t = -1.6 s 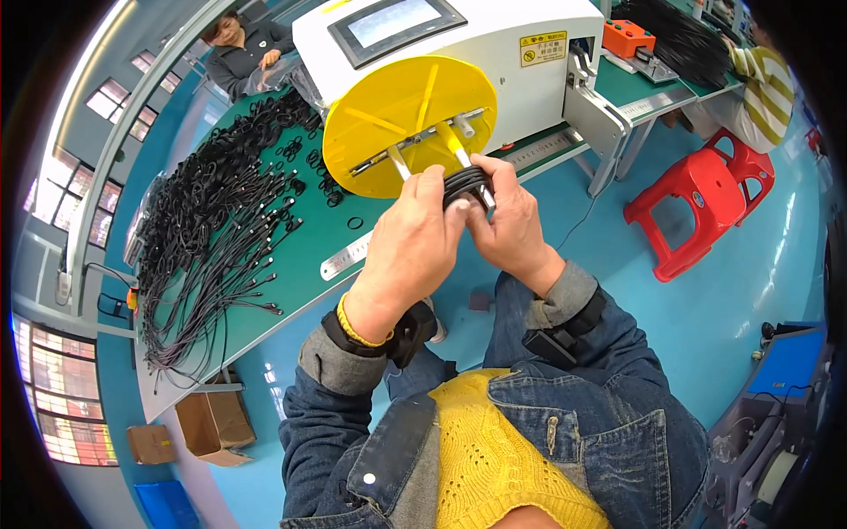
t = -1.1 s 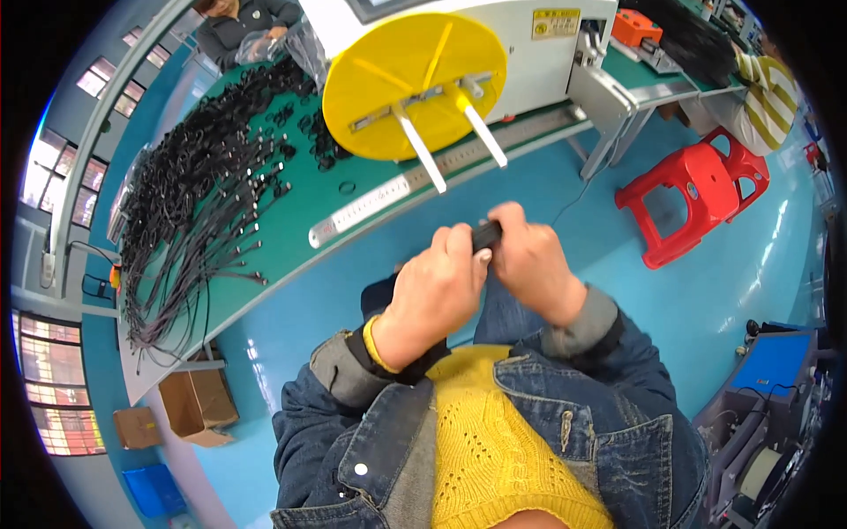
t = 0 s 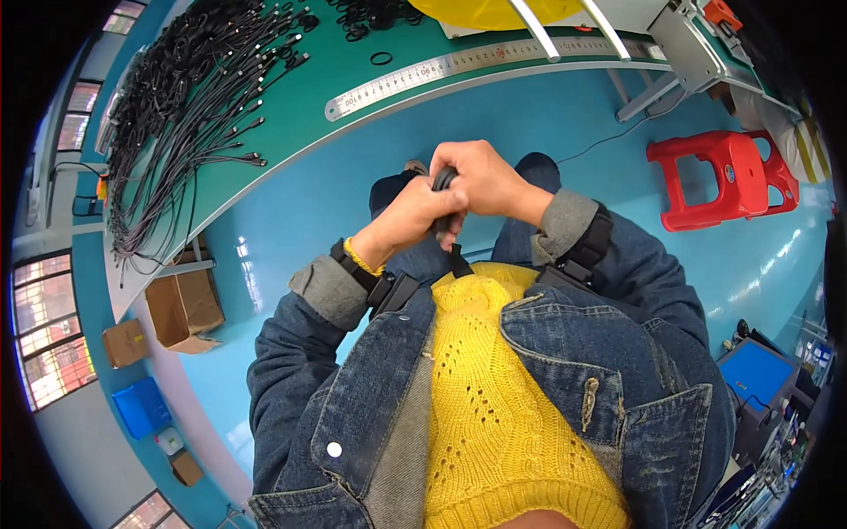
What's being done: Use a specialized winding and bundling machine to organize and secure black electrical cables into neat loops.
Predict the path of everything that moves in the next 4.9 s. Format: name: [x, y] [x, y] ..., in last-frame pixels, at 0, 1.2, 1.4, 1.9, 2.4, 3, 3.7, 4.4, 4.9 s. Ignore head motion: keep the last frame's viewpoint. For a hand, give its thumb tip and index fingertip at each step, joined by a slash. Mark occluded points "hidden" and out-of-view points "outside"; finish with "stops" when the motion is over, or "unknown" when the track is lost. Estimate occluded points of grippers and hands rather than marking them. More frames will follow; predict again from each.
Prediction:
black cable: [445, 196] [413, 212] [356, 193] [298, 176] [349, 176] [410, 179] hidden hidden hidden
black cable: hidden hidden hidden hidden hidden hidden hidden [163, 186] [111, 163]
black rubber band: [381, 58] [381, 58] [381, 58] [343, 138] [401, 195] hidden hidden hidden hidden
left hand: [466, 192]/[463, 215] [428, 240]/[432, 246] [380, 218]/[382, 216] [324, 178]/[327, 174] [379, 181]/[376, 184] [435, 203]/[432, 193] [398, 217]/[390, 219] [163, 187]/[158, 187] [118, 165]/[119, 163]
right hand: [436, 190]/[444, 178] [420, 206]/[422, 193] [368, 164]/[369, 149] [315, 133]/[327, 143] [403, 196]/[400, 206] [408, 189]/[378, 161] [354, 224]/[377, 205] [419, 221]/[433, 220] [444, 211]/[452, 207]

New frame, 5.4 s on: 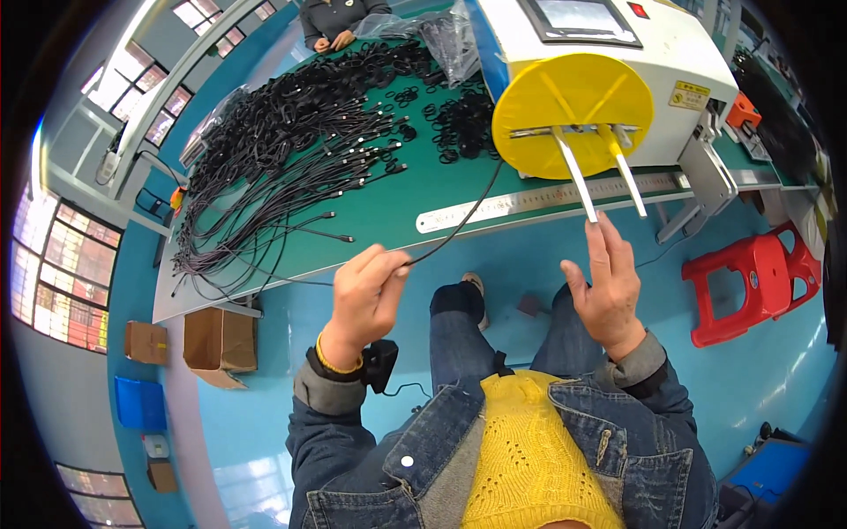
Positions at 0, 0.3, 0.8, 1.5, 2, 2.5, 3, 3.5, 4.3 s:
black cable: [408, 263] [415, 287] [510, 215] [600, 138] [593, 138] [578, 145] [611, 162] [642, 153] [630, 163]
left hand: [398, 268]/[401, 264] [403, 289]/[406, 286] [461, 217]/[472, 217] [586, 145]/[585, 136] [579, 146]/[580, 134] [567, 161]/[568, 142] [569, 182]/[571, 161] [629, 170]/[640, 149] [624, 175]/[606, 120]
right hand: [569, 264]/[592, 224] [582, 255]/[594, 225] [636, 272]/[634, 251] [640, 157]/[645, 154] [628, 169]/[632, 176] [614, 255]/[616, 262] [606, 267]/[607, 274] [638, 193]/[641, 191] [627, 185]/[646, 122]

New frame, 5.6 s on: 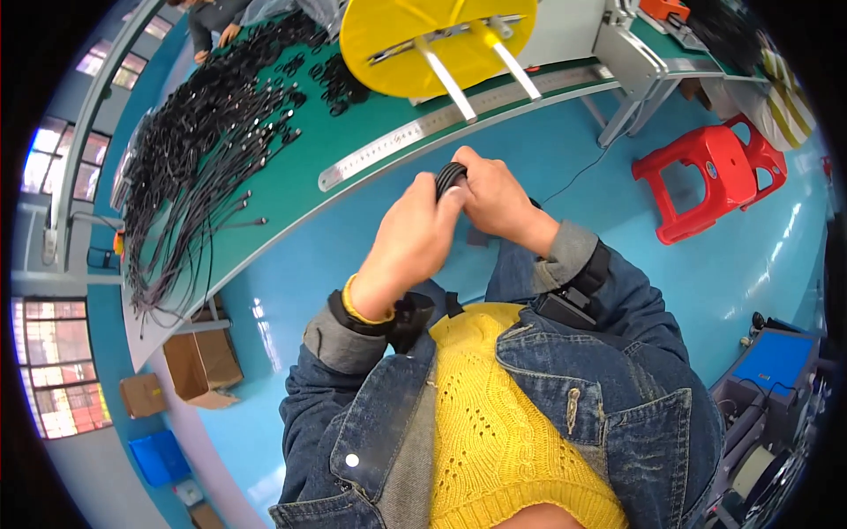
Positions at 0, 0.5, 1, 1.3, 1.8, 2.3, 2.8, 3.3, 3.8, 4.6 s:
black cable: [450, 179] [397, 246] [415, 248] [407, 249] [376, 258] [315, 286] [285, 269] [259, 254] [282, 242] [367, 235]
black rubber band: hidden hidden hidden hidden hidden hidden hidden hidden [296, 228] [369, 258]
left hand: [443, 197]/[429, 190] [402, 219]/[426, 219] [436, 266]/[428, 272] [423, 259]/[426, 266] [389, 279]/[389, 281] [333, 302]/[335, 302] [330, 262]/[328, 263] [273, 251]/[274, 254] [296, 236]/[300, 236] [389, 243]/[376, 221]
right hand: [454, 176]/[453, 170] [403, 223]/[409, 214] [421, 247]/[421, 232] [416, 242]/[415, 233] [376, 261]/[375, 250] [317, 298]/[316, 280] [288, 266]/[308, 249] [270, 153]/[274, 144] [300, 233]/[306, 238] [371, 256]/[352, 228]

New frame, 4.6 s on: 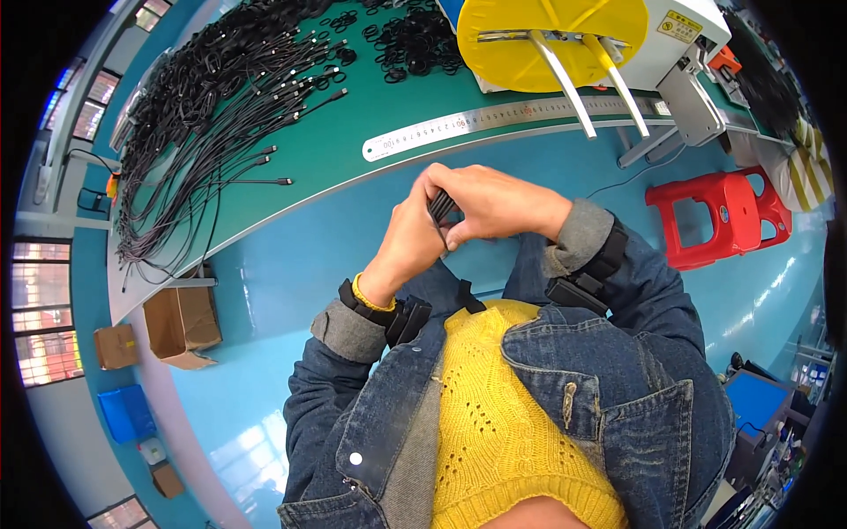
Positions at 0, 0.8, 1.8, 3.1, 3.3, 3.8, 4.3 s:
black cable: [442, 206] [413, 243] hidden hidden hidden hidden hidden
black cable: hidden hidden [233, 181] [615, 30] [617, 33] [643, 47] [673, 77]
left hand: [463, 220]/[453, 192] [439, 272]/[423, 271] [234, 191]/[232, 183] [611, 38]/[608, 27] [598, 43]/[597, 30] [616, 66]/[618, 43] [648, 89]/[659, 63]
right hand: [445, 231]/[427, 195] [392, 257]/[409, 234] [448, 248]/[446, 226] [657, 59]/[657, 58] [661, 101]/[659, 100] [625, 181]/[622, 182] [651, 155]/[645, 157]

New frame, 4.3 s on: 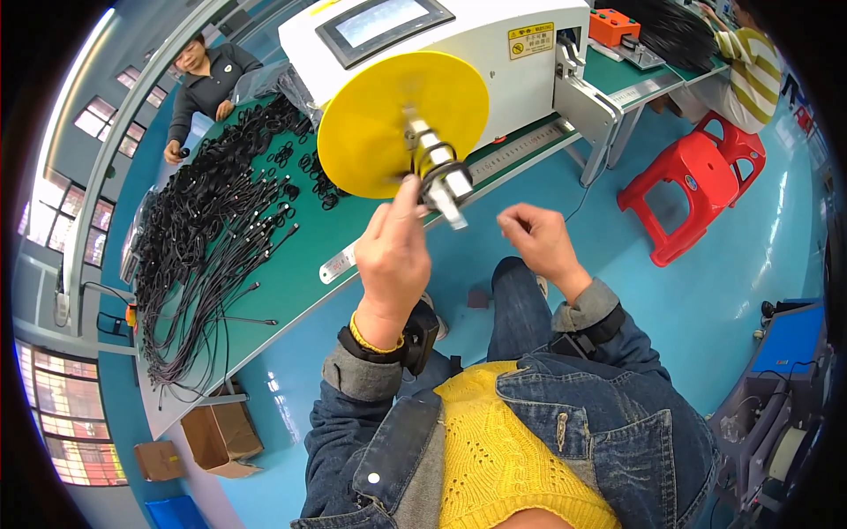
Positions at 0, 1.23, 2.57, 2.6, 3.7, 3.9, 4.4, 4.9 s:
black cable: [442, 175] [459, 165] [441, 184] [443, 183] [460, 176] [452, 171] [446, 175] [438, 179]
left hand: [425, 202]/[420, 177] [457, 201]/[461, 168] [430, 210]/[425, 198] [433, 208]/[428, 196] [448, 191]/[459, 176] [442, 206]/[452, 186] [419, 215]/[430, 198] [450, 208]/[408, 155]
right hand: [503, 220]/[503, 222] [483, 202]/[484, 208] unknown

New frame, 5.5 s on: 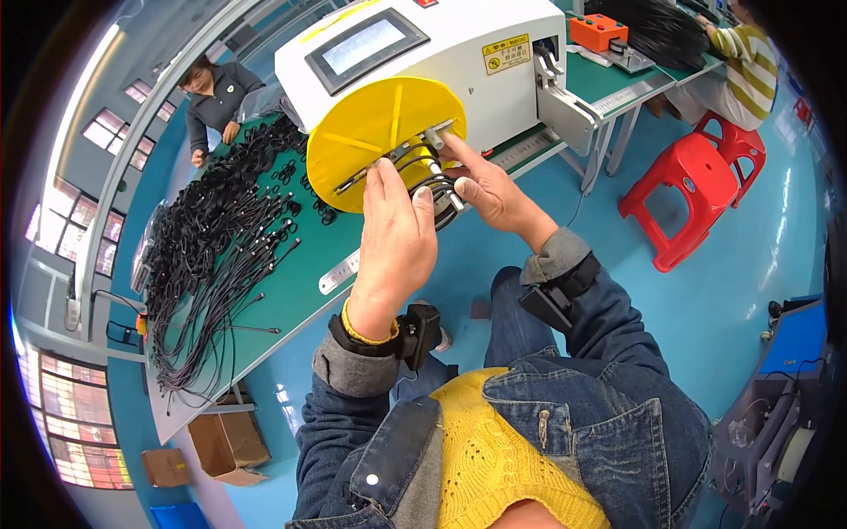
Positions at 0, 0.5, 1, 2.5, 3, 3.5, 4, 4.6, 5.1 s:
black cable: [434, 189] [436, 189] [438, 185] [393, 349] [375, 347] [326, 356] [278, 301] [321, 323] [369, 338]
black rubber band: hidden hidden hidden hidden hidden hidden [302, 247] [349, 339] hidden
left hand: [422, 193]/[383, 165] [430, 203]/[409, 171] [434, 201]/[415, 170] [404, 355]/[410, 352] [389, 360]/[390, 362] [338, 350]/[342, 356] [287, 290]/[291, 293] [334, 321]/[339, 321] [387, 356]/[385, 350]
right hand: [453, 186]/[444, 134] [451, 200]/[447, 163] [431, 191]/[424, 180] [401, 340]/[396, 333] [382, 346]/[377, 338] [352, 259]/[354, 255] [303, 245]/[305, 249] [348, 332]/[347, 336] [374, 345]/[354, 330]

